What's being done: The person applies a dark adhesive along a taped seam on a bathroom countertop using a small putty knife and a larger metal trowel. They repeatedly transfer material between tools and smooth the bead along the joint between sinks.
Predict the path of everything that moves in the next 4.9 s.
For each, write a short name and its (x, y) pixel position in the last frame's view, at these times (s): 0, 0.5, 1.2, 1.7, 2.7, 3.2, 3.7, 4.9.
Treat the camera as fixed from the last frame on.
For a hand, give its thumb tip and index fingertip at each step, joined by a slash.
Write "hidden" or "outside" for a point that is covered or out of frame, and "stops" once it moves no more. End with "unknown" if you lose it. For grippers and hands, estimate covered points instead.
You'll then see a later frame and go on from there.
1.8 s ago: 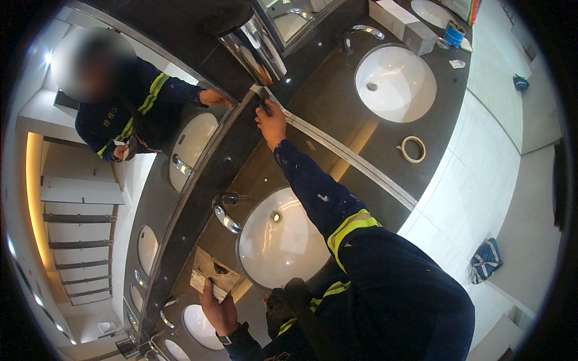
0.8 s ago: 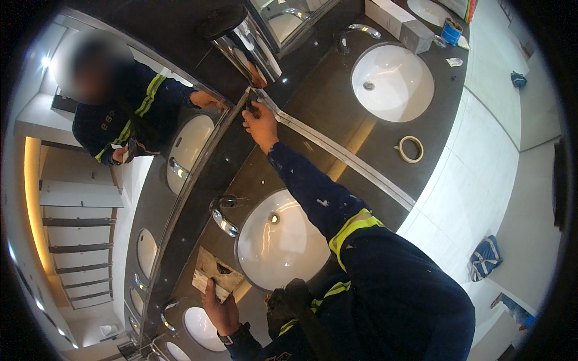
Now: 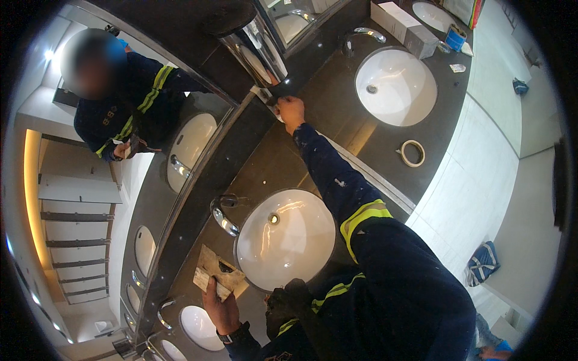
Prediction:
wide metal trowel with wooden handle: hidden (216, 275) (217, 238) (219, 240) (218, 255) (220, 261) (220, 265) (214, 232)
small putty knife: (272, 102) (268, 92) (258, 171) (249, 194) (269, 113) (261, 96) (260, 95) (272, 168)
right hand: (279, 97)/(276, 103) (272, 90)/(270, 92) (274, 174)/(262, 168) (284, 201)/(257, 194) (284, 116)/(275, 105) (273, 100)/(267, 91) (269, 100)/(266, 91) (288, 175)/(276, 165)

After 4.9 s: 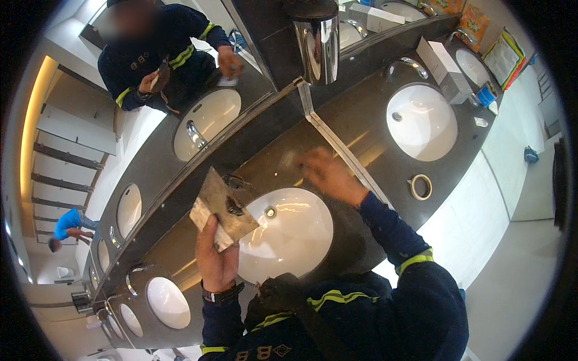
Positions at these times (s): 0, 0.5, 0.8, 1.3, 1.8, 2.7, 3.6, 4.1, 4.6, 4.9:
wide metal trowel with wooden handle: (222, 211) (221, 241) (220, 247) (218, 249) (215, 249) (214, 248) (216, 242) (230, 218) (216, 249) (211, 244)
small putty knife: (293, 162) (313, 89) (310, 87) (305, 84) (304, 86) (296, 90) (288, 110) (270, 205) (308, 111) (310, 97)
left hand: (208, 220)/(215, 203) (209, 247)/(214, 233) (208, 253)/(212, 240) (207, 254)/(211, 242) (204, 255)/(209, 242) (204, 254)/(208, 242) (208, 248)/(213, 234) (221, 226)/(229, 210) (205, 250)/(210, 236) (202, 249)/(207, 236)
right hand: (307, 173)/(297, 161) (318, 98)/(318, 90) (315, 91)/(315, 86) (316, 90)/(312, 85) (318, 97)/(311, 87) (308, 101)/(304, 89) (302, 120)/(292, 110) (277, 212)/(260, 196) (318, 114)/(314, 113) (314, 96)/(314, 93)

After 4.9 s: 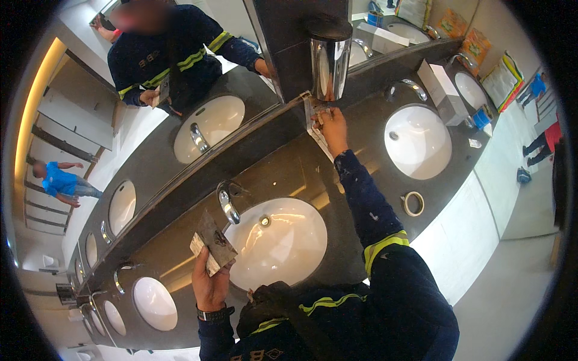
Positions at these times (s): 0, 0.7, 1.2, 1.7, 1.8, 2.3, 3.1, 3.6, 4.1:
small putty knife: (317, 112) (319, 106) (309, 102) (309, 116) (310, 111) (305, 105) (313, 107) (311, 103) (304, 101)
right hand: (321, 111)/(321, 108) (320, 107)/(323, 103) (312, 109)/(315, 105) (313, 124)/(315, 117) (306, 121)/(311, 112) (300, 118)/(310, 108) (309, 119)/(317, 110) (318, 115)/(319, 105) (312, 108)/(313, 102)

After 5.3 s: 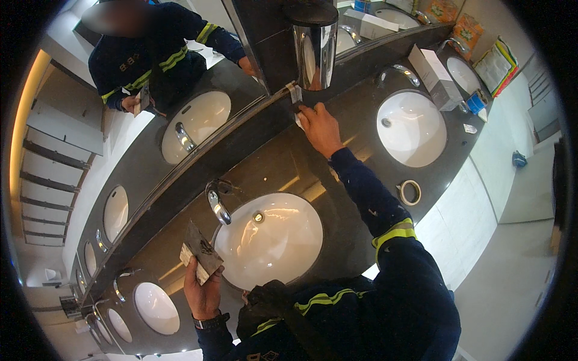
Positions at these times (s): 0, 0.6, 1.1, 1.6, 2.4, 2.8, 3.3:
wide metal trowel with wooden handle: (201, 254) (200, 254) (201, 254) (209, 237) (195, 236) (196, 242) (197, 246)
small putty knife: (297, 104) (299, 103) (285, 97) (285, 140) (267, 183) (297, 101) (286, 101)
left hand: (191, 261)/(196, 249) (190, 261)/(195, 249) (190, 261)/(196, 249) (196, 249)/(199, 235) (188, 246)/(184, 236) (189, 250)/(187, 240) (191, 252)/(189, 244)
right hand: (303, 115)/(305, 106) (307, 108)/(303, 105) (279, 102)/(289, 96) (303, 155)/(291, 138) (297, 193)/(278, 176) (291, 110)/(297, 102) (278, 103)/(287, 99)

